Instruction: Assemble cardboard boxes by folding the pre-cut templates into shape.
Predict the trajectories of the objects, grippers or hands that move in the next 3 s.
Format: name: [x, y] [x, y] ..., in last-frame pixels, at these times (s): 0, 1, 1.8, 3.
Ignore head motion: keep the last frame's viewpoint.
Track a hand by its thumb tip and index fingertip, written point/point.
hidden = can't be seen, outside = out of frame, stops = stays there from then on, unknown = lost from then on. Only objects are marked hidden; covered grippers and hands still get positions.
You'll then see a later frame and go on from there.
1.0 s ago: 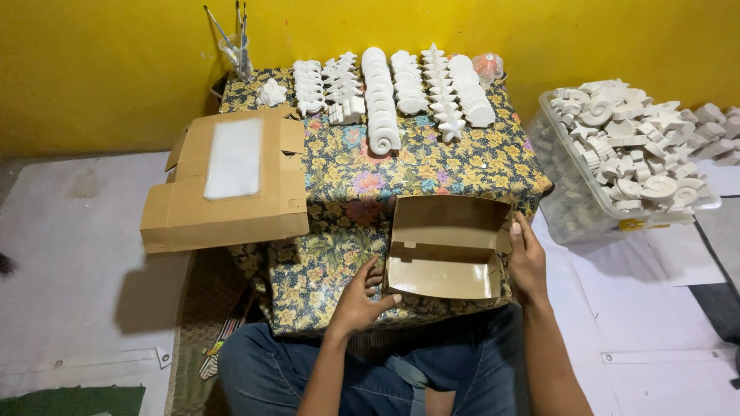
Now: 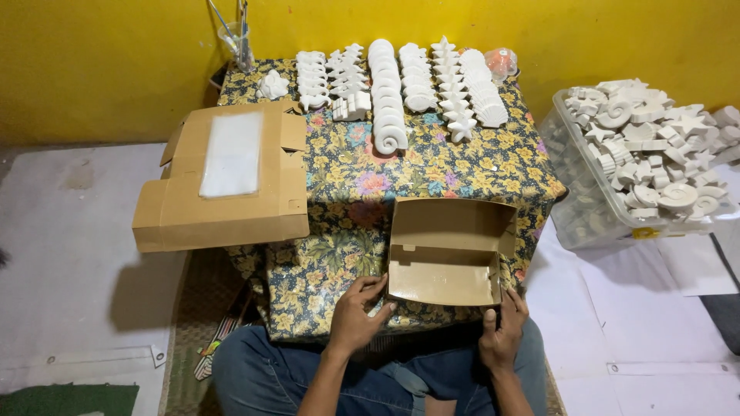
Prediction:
right hand: [493, 312]/[499, 286] [478, 308]/[490, 282] [509, 340]/[522, 316] [493, 350]/[510, 329]

